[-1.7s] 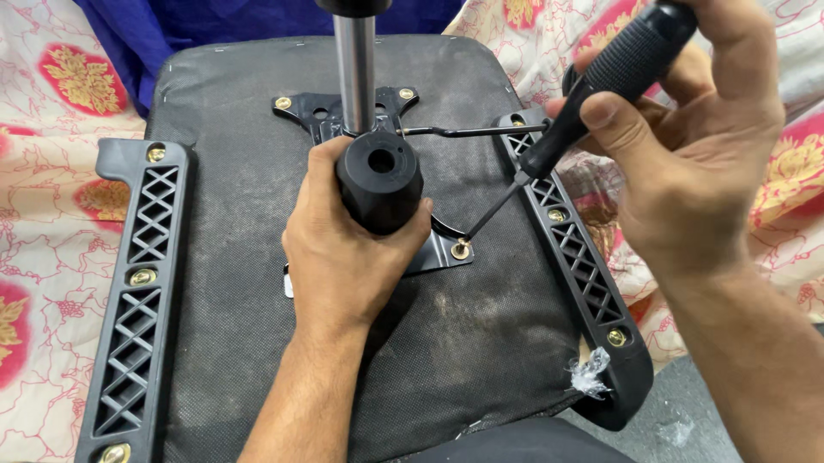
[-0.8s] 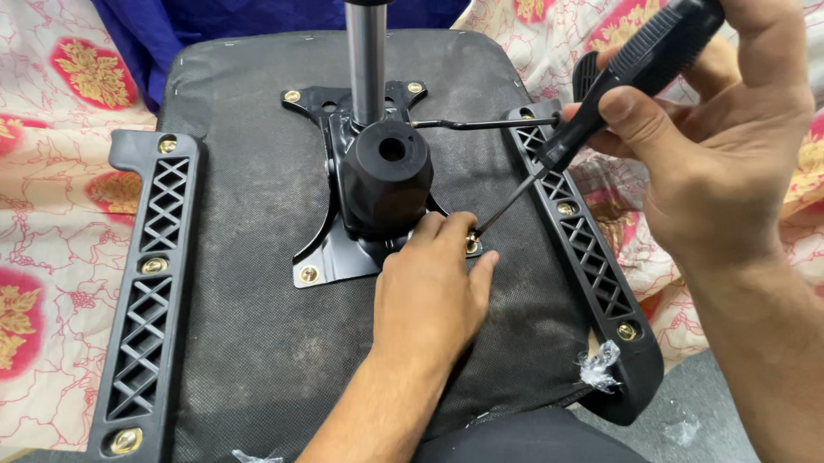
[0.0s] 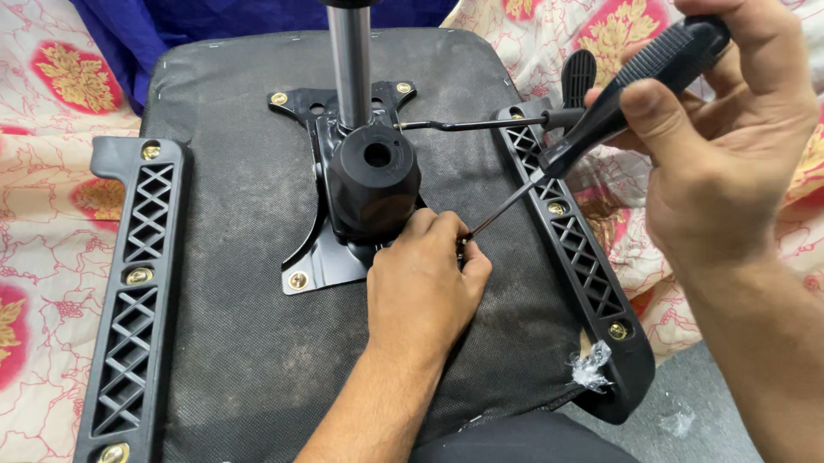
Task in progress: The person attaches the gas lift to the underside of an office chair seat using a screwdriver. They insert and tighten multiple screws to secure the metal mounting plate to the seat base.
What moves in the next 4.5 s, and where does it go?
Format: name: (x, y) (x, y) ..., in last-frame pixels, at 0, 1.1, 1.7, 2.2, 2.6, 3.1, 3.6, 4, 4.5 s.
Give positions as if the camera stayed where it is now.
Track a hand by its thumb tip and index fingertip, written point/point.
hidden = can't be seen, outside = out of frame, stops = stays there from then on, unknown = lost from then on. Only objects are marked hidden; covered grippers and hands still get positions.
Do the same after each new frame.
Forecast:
black-handled screwdriver: (590, 131) (577, 117) (588, 128) (588, 133) (586, 128) (593, 137) (585, 123) (580, 128) (583, 133)
left hand: (474, 243)/(459, 234) (475, 240)/(456, 236) (479, 243)/(462, 238) (475, 245)/(459, 238) (475, 245)/(459, 237) (453, 241)/(454, 231) (443, 226)/(453, 222) stops
right hand: (627, 83)/outside (659, 53)/outside (625, 83)/(678, 32) (616, 77)/(653, 9) (643, 83)/(666, 44) (640, 91)/(674, 50) (643, 84)/outside (608, 76)/outside (609, 79)/outside

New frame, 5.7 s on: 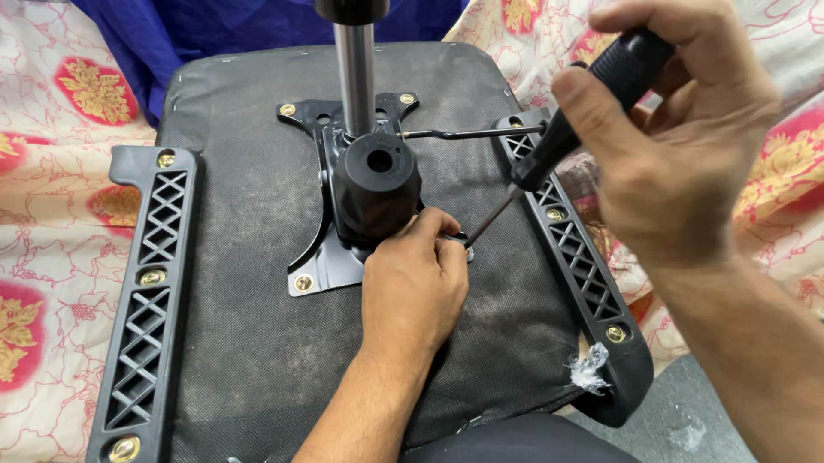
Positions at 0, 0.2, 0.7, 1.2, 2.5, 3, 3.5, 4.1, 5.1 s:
black-handled screwdriver: (560, 139) (552, 125) (578, 146) (536, 129) (529, 133) (547, 137) (556, 138) (546, 133) (547, 134)
left hand: (446, 235)/(453, 230) (446, 238)/(454, 230) (447, 236)/(453, 232) (446, 235)/(452, 231) (445, 240)/(454, 232) (460, 247)/(458, 233) (469, 251)/(459, 245) (462, 253)/(459, 240) (490, 207)/(494, 158)
right hand: (552, 67)/outside (571, 96)/(603, 17) (564, 82)/outside (555, 123)/(607, 28) (551, 101)/(582, 12) (571, 109)/(597, 20) (579, 96)/(611, 8) (549, 99)/(592, 0) (591, 87)/(604, 2)

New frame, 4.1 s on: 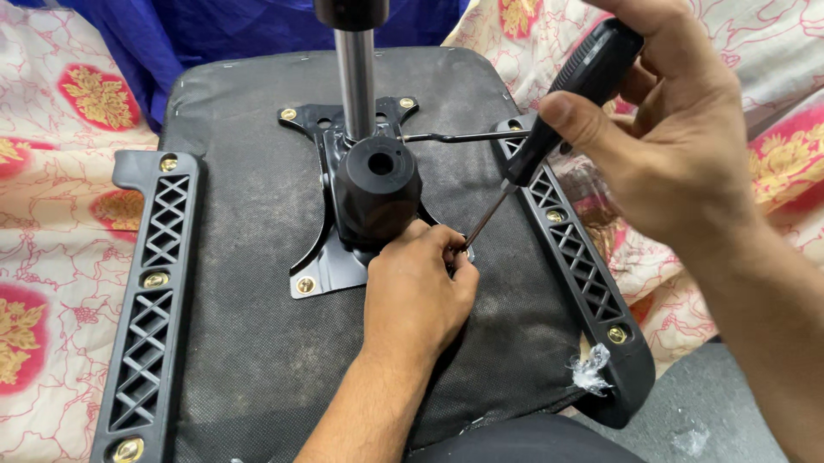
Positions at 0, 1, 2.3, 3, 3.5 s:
black-handled screwdriver: (545, 136) (545, 138) (549, 144) (530, 134) (520, 143)
left hand: (462, 254)/(459, 242) (490, 208)/(494, 160) (620, 144)/(599, 139) (592, 126)/(573, 110) (603, 133)/(585, 122)
right hand: (547, 104)/(588, 10) (587, 92)/(599, 12) (591, 104)/(602, 37) (552, 97)/(574, 28) (566, 94)/(565, 39)

